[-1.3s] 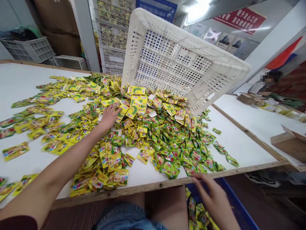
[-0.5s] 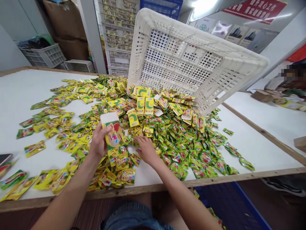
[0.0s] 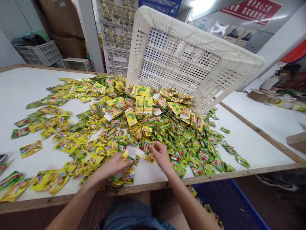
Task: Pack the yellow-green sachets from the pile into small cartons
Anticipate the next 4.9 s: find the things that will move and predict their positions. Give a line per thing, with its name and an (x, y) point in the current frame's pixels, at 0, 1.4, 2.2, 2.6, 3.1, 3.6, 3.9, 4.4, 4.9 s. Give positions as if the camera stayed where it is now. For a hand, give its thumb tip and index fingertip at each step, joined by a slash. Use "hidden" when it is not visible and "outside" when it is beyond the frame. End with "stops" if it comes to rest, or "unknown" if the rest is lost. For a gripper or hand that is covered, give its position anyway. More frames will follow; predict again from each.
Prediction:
small yellow-green carton: (124, 158) (144, 171) (152, 167) (150, 165) (151, 169) (150, 169) (149, 169) (166, 172) hidden
small yellow-green carton: (113, 114) (113, 114) (113, 114) (113, 114) (113, 114) (113, 114) (113, 114) (113, 114) (125, 128)
bunch of yellow-green sachets: (147, 148) (161, 155) (155, 158) hidden hidden hidden hidden hidden hidden
left hand: (133, 161)/(133, 158) (154, 165)/(153, 157) (162, 170)/(165, 165) (155, 163)/(148, 151) (150, 162)/(150, 159) (149, 162)/(150, 158) (150, 159)/(150, 158) (151, 163)/(153, 154) unknown
right hand: (150, 145)/(150, 146) (160, 153)/(164, 149) (158, 161)/(155, 159) (157, 162)/(157, 156) (157, 159)/(154, 158) (154, 160)/(152, 160) (154, 157)/(151, 158) (175, 166)/(171, 163) (208, 183)/(205, 178)

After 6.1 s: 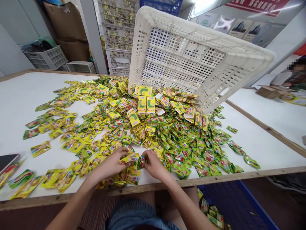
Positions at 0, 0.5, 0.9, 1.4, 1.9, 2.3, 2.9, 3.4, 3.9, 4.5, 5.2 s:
small yellow-green carton: (130, 160) (135, 166) (129, 153) (135, 159) (141, 158) (145, 158) (147, 160) (156, 167) (161, 166) (160, 167) (157, 166)
bunch of yellow-green sachets: (142, 161) (149, 163) (155, 157) (152, 159) (153, 162) (157, 160) (161, 158) (160, 159) (162, 157) (161, 160) hidden
left hand: (131, 164)/(133, 155) (134, 177)/(138, 161) (140, 155)/(138, 148) (146, 155)/(141, 148) (147, 160)/(147, 151) (150, 162)/(151, 151) (157, 162)/(154, 157) (167, 173)/(163, 167) (173, 173)/(171, 167) (169, 170)/(166, 161) (164, 166)/(161, 156)
right hand: (147, 163)/(143, 157) (147, 166)/(146, 165) (152, 158)/(154, 153) (149, 160)/(150, 154) (155, 164)/(156, 171) (151, 165)/(148, 160) (161, 159)/(160, 155) (165, 160)/(158, 157) (162, 159)/(160, 157) (164, 156)/(164, 158) (159, 160)/(159, 160)

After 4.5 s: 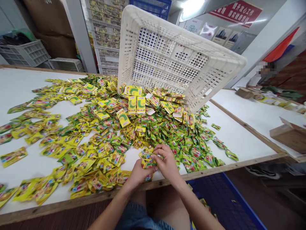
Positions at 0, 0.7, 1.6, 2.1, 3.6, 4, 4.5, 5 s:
left hand: (158, 169)/(155, 160) (154, 165)/(151, 156) (146, 163)/(145, 162) (146, 163)/(145, 159) (145, 162)/(147, 160) (148, 170)/(146, 163) (134, 133)/(129, 123) (123, 115)/(118, 112)
right hand: (153, 155)/(153, 158) (148, 160)/(148, 160) (149, 158)/(148, 161) (146, 162)/(146, 164) (150, 159)/(148, 160) (152, 167)/(149, 165) (208, 190)/(206, 185) (145, 166)/(142, 165)

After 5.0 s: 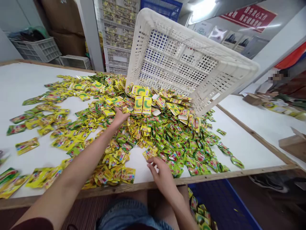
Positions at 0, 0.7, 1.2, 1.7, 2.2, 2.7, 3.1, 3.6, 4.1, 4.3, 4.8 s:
small yellow-green carton: (125, 112) (117, 134) (106, 160) (122, 159) (130, 168) (147, 166) (149, 166) stops
bunch of yellow-green sachets: hidden hidden (123, 151) (135, 151) (147, 152) (157, 150) (153, 152) (150, 153) (154, 153) (154, 155) (152, 157)
right hand: (150, 164)/(147, 164) (118, 161)/(122, 145) (127, 158)/(125, 149) (135, 149)/(134, 149) (146, 151)/(145, 145) (160, 149)/(158, 148) (157, 152)/(153, 148) (151, 154)/(150, 149) (157, 156)/(155, 153) (155, 158)/(155, 157) (152, 161)/(152, 159)

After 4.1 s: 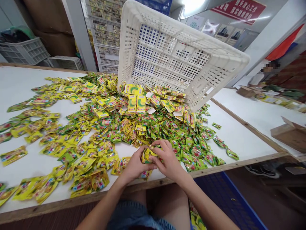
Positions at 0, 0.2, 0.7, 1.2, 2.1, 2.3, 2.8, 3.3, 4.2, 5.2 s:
small yellow-green carton: (146, 165) (147, 166) (145, 166) (144, 166) (144, 169) (144, 168) (143, 169) (143, 171) hidden hidden
small yellow-green carton: (141, 104) (141, 104) (141, 104) (141, 104) (141, 104) (141, 104) (141, 104) (141, 104) (139, 101) (122, 170)
left hand: (156, 166)/(153, 151) (155, 165)/(154, 156) (153, 166)/(152, 159) (151, 165)/(152, 160) (144, 164)/(144, 160) (143, 163)/(143, 155) (143, 161)/(145, 159) (144, 165)/(147, 162) (144, 107)/(139, 100) (133, 162)/(134, 158)
right hand: (151, 157)/(149, 153) (150, 158)/(150, 158) (147, 161)/(147, 160) (144, 162)/(143, 162) (151, 158)/(147, 157) (150, 160)/(148, 156) (148, 160)/(145, 159) (149, 165)/(146, 162) (171, 176)/(167, 174) (159, 161)/(159, 152)

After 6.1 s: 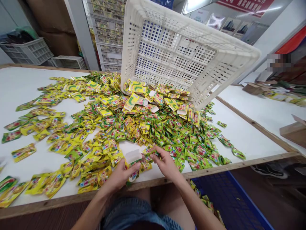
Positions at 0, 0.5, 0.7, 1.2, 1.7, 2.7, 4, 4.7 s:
small yellow-green carton: (133, 167) (128, 172) (129, 173) (143, 170) (147, 168) (148, 165) stops
bunch of yellow-green sachets: (150, 152) (144, 163) (145, 163) (155, 155) (160, 149) (151, 153) (151, 154) hidden
left hand: (142, 162)/(142, 156) (136, 160)/(137, 157) (137, 160)/(137, 157) (154, 160)/(152, 152) (158, 164)/(156, 160) (160, 163)/(158, 160) (158, 164)/(156, 161) (156, 166)/(157, 160)
right hand: (151, 155)/(149, 155) (144, 161)/(144, 157) (146, 162)/(146, 159) (157, 154)/(159, 153) (162, 149)/(162, 145) (156, 149)/(151, 149) (151, 156)/(152, 155) (147, 164)/(150, 165)

